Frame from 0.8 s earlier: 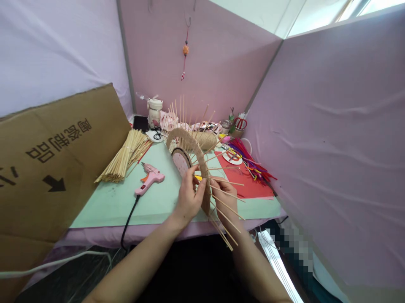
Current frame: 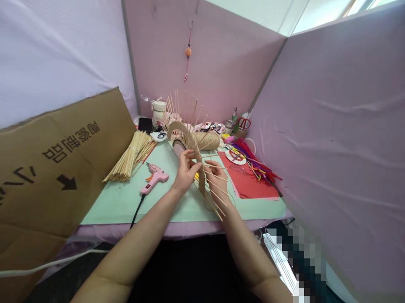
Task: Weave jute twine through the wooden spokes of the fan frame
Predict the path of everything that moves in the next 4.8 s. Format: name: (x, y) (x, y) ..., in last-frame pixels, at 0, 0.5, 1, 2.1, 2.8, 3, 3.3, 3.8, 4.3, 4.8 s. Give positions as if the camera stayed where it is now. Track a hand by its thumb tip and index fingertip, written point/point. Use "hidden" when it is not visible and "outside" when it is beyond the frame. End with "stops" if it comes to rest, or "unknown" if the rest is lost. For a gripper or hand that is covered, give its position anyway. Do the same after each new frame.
jute twine strand: (214, 168) (214, 173) (222, 187) (216, 178) (214, 174) (215, 173) stops
left hand: (201, 163)/(193, 153) (204, 161)/(191, 151) (204, 160)/(190, 151) (202, 160)/(192, 151) (203, 160)/(193, 151) (202, 161)/(192, 152) (199, 170)/(194, 151) (197, 170)/(189, 155) (197, 175)/(198, 169) (206, 178)/(199, 164)
right hand: (203, 165)/(204, 163) (210, 175)/(211, 178) (235, 194)/(236, 198) (210, 192)/(209, 197) (206, 181)/(209, 186) (204, 180)/(207, 185) (204, 178)/(205, 179) stops

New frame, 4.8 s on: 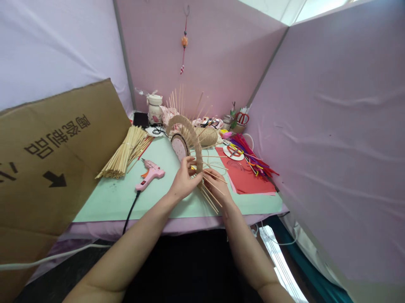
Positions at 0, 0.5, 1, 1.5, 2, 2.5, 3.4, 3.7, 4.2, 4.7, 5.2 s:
jute twine strand: (212, 167) (211, 167) (213, 182) (215, 190) (214, 183) (214, 176) stops
left hand: (203, 175)/(195, 160) (201, 173)/(194, 159) (201, 172)/(193, 159) (201, 171)/(194, 160) (202, 172)/(194, 159) (207, 182)/(200, 158) (205, 179)/(197, 156) (204, 173)/(196, 158) (204, 171)/(195, 158) (205, 181)/(199, 158) (206, 181)/(202, 158)
right hand: (201, 173)/(202, 173) (202, 174)/(203, 179) (218, 191)/(219, 194) (223, 214)/(223, 219) (221, 193)/(224, 199) (209, 181)/(213, 189) (205, 184)/(206, 187) (205, 183)/(208, 189) (203, 183)/(205, 190) (207, 181)/(208, 185) (207, 181)/(210, 185)

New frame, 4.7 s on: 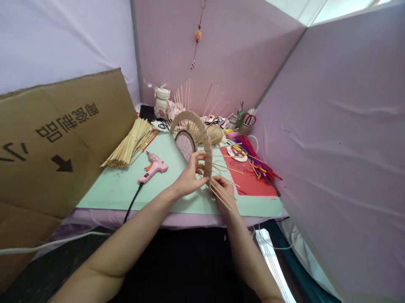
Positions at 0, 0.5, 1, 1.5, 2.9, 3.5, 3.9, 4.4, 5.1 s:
fan frame with wooden spokes: (196, 143) (196, 143) (195, 141) (195, 141) (197, 103) (200, 98) (205, 97) (205, 90) (206, 89)
jute twine strand: (216, 173) (216, 174) (216, 174) (220, 190) (215, 166) (210, 178) (212, 176) (215, 167) (211, 168)
left hand: (208, 179)/(205, 155) (209, 179)/(208, 155) (208, 178)/(205, 154) (209, 176)/(205, 153) (223, 138)/(211, 105) (224, 128)/(213, 94) (221, 128)/(213, 88) (211, 121)/(215, 90) (223, 123)/(220, 86)
right hand: (210, 178)/(211, 183) (210, 179)/(212, 183) (212, 183)/(211, 187) (231, 206)/(228, 207) (215, 178)/(212, 181) (221, 150)/(220, 152) (227, 145)/(227, 141) (232, 129)/(226, 130) (224, 134)/(221, 127)

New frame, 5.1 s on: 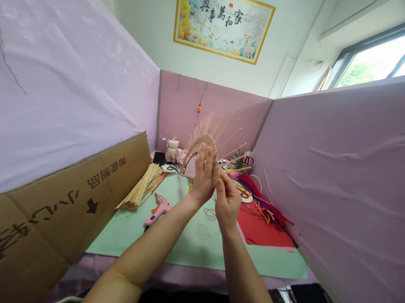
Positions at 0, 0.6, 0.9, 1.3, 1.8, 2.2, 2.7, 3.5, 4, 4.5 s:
fan frame with wooden spokes: (204, 150) (197, 141) (194, 140) (190, 133) (185, 131) (182, 129) (184, 131) (191, 134) (190, 134) (194, 132)
jute twine strand: (211, 210) (203, 206) (202, 204) (199, 205) (199, 210) stops
pink hot glue gun: (159, 208) (159, 208) (159, 208) (159, 208) (160, 212) (165, 207) (177, 240) (236, 191) (224, 175) (221, 171)
left hand: (218, 170)/(212, 149) (199, 155)/(196, 135) (194, 152)/(193, 132) (191, 145)/(187, 125) (185, 142)/(183, 122) (185, 143)/(181, 121) (186, 143)/(183, 124) (192, 149)/(192, 129) (196, 147)/(198, 128) (200, 145)/(202, 126)
right hand: (218, 181)/(217, 174) (206, 176)/(201, 177) (204, 177)/(201, 180) (193, 187)/(188, 191) (149, 229)/(149, 222) (151, 223)/(158, 217) (188, 268)/(184, 253) (236, 201)/(220, 193) (228, 180)/(214, 182) (220, 178)/(213, 182)

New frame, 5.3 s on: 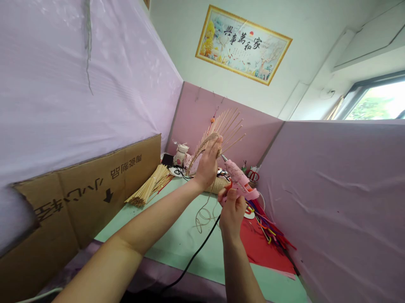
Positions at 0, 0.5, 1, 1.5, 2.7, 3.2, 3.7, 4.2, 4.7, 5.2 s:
fan frame with wooden spokes: (213, 141) (212, 142) (216, 140) (214, 143) (217, 162) (220, 183) (220, 184) (220, 186) (221, 187) (223, 179)
jute twine strand: (204, 216) (204, 216) (204, 216) (204, 216) (220, 218) (241, 226) (242, 228) (243, 232) (236, 237) (221, 232)
pink hot glue gun: (239, 180) (241, 180) (192, 201) (158, 216) (181, 211) stops
left hand: (216, 154)/(223, 137) (216, 154)/(222, 137) (214, 150)/(221, 135) (212, 147)/(218, 133) (219, 177)/(230, 163) (224, 209)/(236, 202) (222, 211)/(235, 204) (222, 215)/(234, 208) (223, 221)/(236, 214) (227, 201)/(239, 191)

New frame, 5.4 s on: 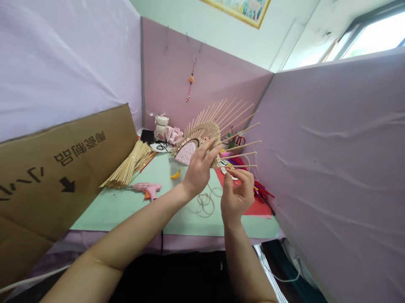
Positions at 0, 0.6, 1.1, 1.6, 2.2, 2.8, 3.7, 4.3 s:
fan frame with wooden spokes: (204, 140) (204, 138) (202, 134) (202, 137) (204, 140) (200, 133) hidden (198, 127)
jute twine strand: (206, 199) (204, 200) (203, 196) (203, 198) (202, 201) (204, 195) (182, 183) (182, 183)
left hand: (212, 159)/(223, 146) (217, 158)/(224, 144) (213, 151)/(220, 136) (212, 157)/(221, 142) (215, 163)/(223, 148) (205, 149)/(216, 133) unknown
right hand: (229, 175)/(229, 173) (221, 170)/(224, 166) (218, 165)/(217, 159) (217, 170)/(221, 168) (214, 174)/(218, 172) (221, 156)/(222, 151) (191, 155)/(188, 154) (215, 154)/(215, 151)

